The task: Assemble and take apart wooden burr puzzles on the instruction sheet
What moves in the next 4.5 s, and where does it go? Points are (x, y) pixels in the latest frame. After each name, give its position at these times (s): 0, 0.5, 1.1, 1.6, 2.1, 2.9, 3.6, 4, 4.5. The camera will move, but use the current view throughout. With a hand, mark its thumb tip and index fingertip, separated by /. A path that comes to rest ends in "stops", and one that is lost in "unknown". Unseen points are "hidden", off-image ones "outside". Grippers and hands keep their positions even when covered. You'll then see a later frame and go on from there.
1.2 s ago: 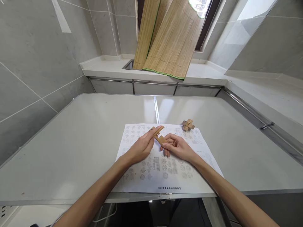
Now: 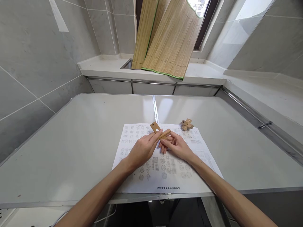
left hand: (157, 142)/(164, 131) (154, 142)/(162, 134) (153, 141)/(163, 135) (155, 142)/(166, 134) (155, 141)/(162, 134) (158, 141)/(160, 141) (157, 140)/(160, 141) (157, 140)/(159, 140) (155, 138)/(159, 136)
right hand: (161, 139)/(160, 140) (160, 141)/(161, 143) (160, 142)/(165, 146) (161, 142)/(161, 144) stops

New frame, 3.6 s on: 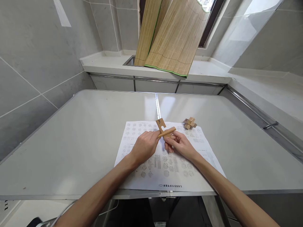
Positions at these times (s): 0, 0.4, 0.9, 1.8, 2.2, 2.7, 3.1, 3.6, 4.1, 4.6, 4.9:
flat-slat wooden cross puzzle: (166, 132) (166, 131) (163, 129) (151, 120) (154, 122) (154, 121) (158, 124) (163, 130) stops
flat slotted wooden slat: (163, 128) (163, 128) (161, 127) (149, 118) (152, 120) (152, 120) (156, 123) (163, 128) stops
flat notched wooden slat: hidden hidden hidden (159, 143) (160, 143) (174, 128) (181, 124) (176, 126) (175, 128) stops
left hand: (159, 137)/(162, 138) (159, 137)/(161, 138) (157, 135)/(162, 133) (147, 127)/(151, 129) (148, 129)/(153, 130) (151, 127)/(155, 130) (154, 130)/(158, 133) (158, 134)/(163, 137) stops
right hand: (165, 137)/(166, 140) (165, 138)/(167, 141) (165, 138)/(165, 141) (158, 154)/(156, 143) (158, 153)/(155, 135) (174, 127)/(174, 122) (181, 122)/(177, 122) (181, 124)/(178, 126) (178, 126)/(176, 128) (176, 127)/(173, 127) (175, 129)/(173, 128)

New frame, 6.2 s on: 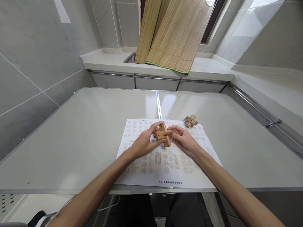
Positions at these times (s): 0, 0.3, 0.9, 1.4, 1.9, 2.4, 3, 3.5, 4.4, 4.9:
flat-slat wooden cross puzzle: (164, 134) (167, 126) (176, 119) (175, 119) (177, 118) stops
left hand: (165, 140)/(164, 123) (163, 136)/(158, 118) (161, 134)/(162, 125) (161, 134)/(163, 128) (157, 129)/(159, 127) (147, 120)/(146, 123) (147, 120)/(146, 123) (149, 122)/(147, 125) (151, 126)/(149, 128) (151, 127)/(149, 129)
right hand: (169, 134)/(168, 130) (174, 125)/(174, 124) (178, 123)/(180, 121) (180, 122)/(177, 120) (181, 123)/(179, 117) (171, 133)/(166, 136) (171, 134)/(167, 139) stops

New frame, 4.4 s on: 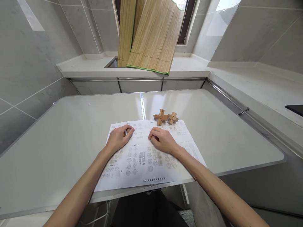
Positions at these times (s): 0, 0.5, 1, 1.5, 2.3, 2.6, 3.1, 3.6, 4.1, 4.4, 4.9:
pale chunky wooden burr puzzle: (173, 118) (173, 118) (173, 118) (173, 118) (173, 118) (173, 118) (172, 118) (172, 118) (172, 118) (178, 112) (174, 113)
left hand: (134, 130)/(133, 132) (134, 131)/(134, 133) (133, 131)/(134, 134) (129, 126)/(130, 130) (131, 127)/(131, 130) (133, 130)/(133, 133) stops
right hand: (154, 136)/(150, 141) (154, 136)/(150, 142) (154, 137)/(150, 142) (154, 137)/(150, 142) (154, 135)/(151, 137) (157, 127)/(157, 130) (171, 116)/(170, 117) (168, 114)/(167, 113) (170, 114)/(168, 116) (172, 115)/(169, 114) (178, 113)/(177, 116)

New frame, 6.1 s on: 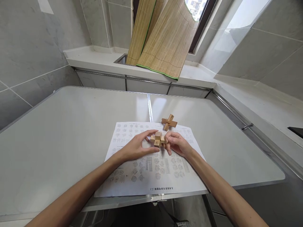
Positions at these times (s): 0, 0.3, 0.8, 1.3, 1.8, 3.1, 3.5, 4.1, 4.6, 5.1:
pale chunky wooden burr puzzle: (159, 139) (156, 138) (154, 138) (154, 138) (154, 139) (157, 144) (150, 132) (143, 129) (141, 130) (138, 135)
pale notched wooden block: hidden hidden hidden hidden hidden hidden (160, 136) (153, 142) stops
left hand: (159, 150)/(159, 132) (159, 150)/(157, 133) (158, 148)/(157, 130) (154, 145)/(159, 130) (157, 148)/(154, 135) (158, 153)/(161, 133) (154, 140)/(151, 124) (148, 134)/(144, 124) (144, 134)/(142, 125) (143, 141)/(145, 134)
right hand: (167, 138)/(167, 143) (165, 138)/(160, 136) (159, 139)/(160, 138) (160, 136)/(159, 136) (157, 146)/(158, 140) (164, 144)/(153, 134) (162, 140)/(158, 131) (153, 151)/(152, 137) (154, 148)/(153, 136) (154, 147)/(153, 136)

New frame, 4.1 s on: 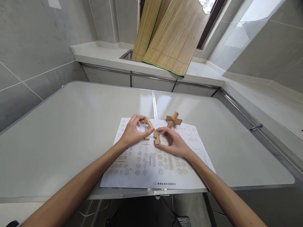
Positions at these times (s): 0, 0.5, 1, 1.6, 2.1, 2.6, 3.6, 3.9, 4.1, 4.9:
pale chunky wooden burr puzzle: (148, 124) (145, 126) (142, 130) (147, 132) (153, 135) (154, 140) (135, 125) (132, 124) stops
left hand: (152, 129)/(148, 120) (148, 130)/(146, 120) (147, 136)/(148, 129) (149, 132)/(150, 124) (157, 141)/(158, 124) (162, 158)/(163, 133) (140, 124)/(138, 118) (143, 124)/(143, 116) (152, 134)/(155, 132) (151, 139)/(154, 140)
right hand: (157, 146)/(156, 132) (157, 144)/(156, 132) (157, 143)/(157, 132) (157, 143)/(157, 131) (156, 144)/(159, 130) (155, 149)/(157, 133) (162, 135)/(161, 132) (162, 134)/(160, 133) (162, 134)/(161, 133) (173, 125)/(175, 122)

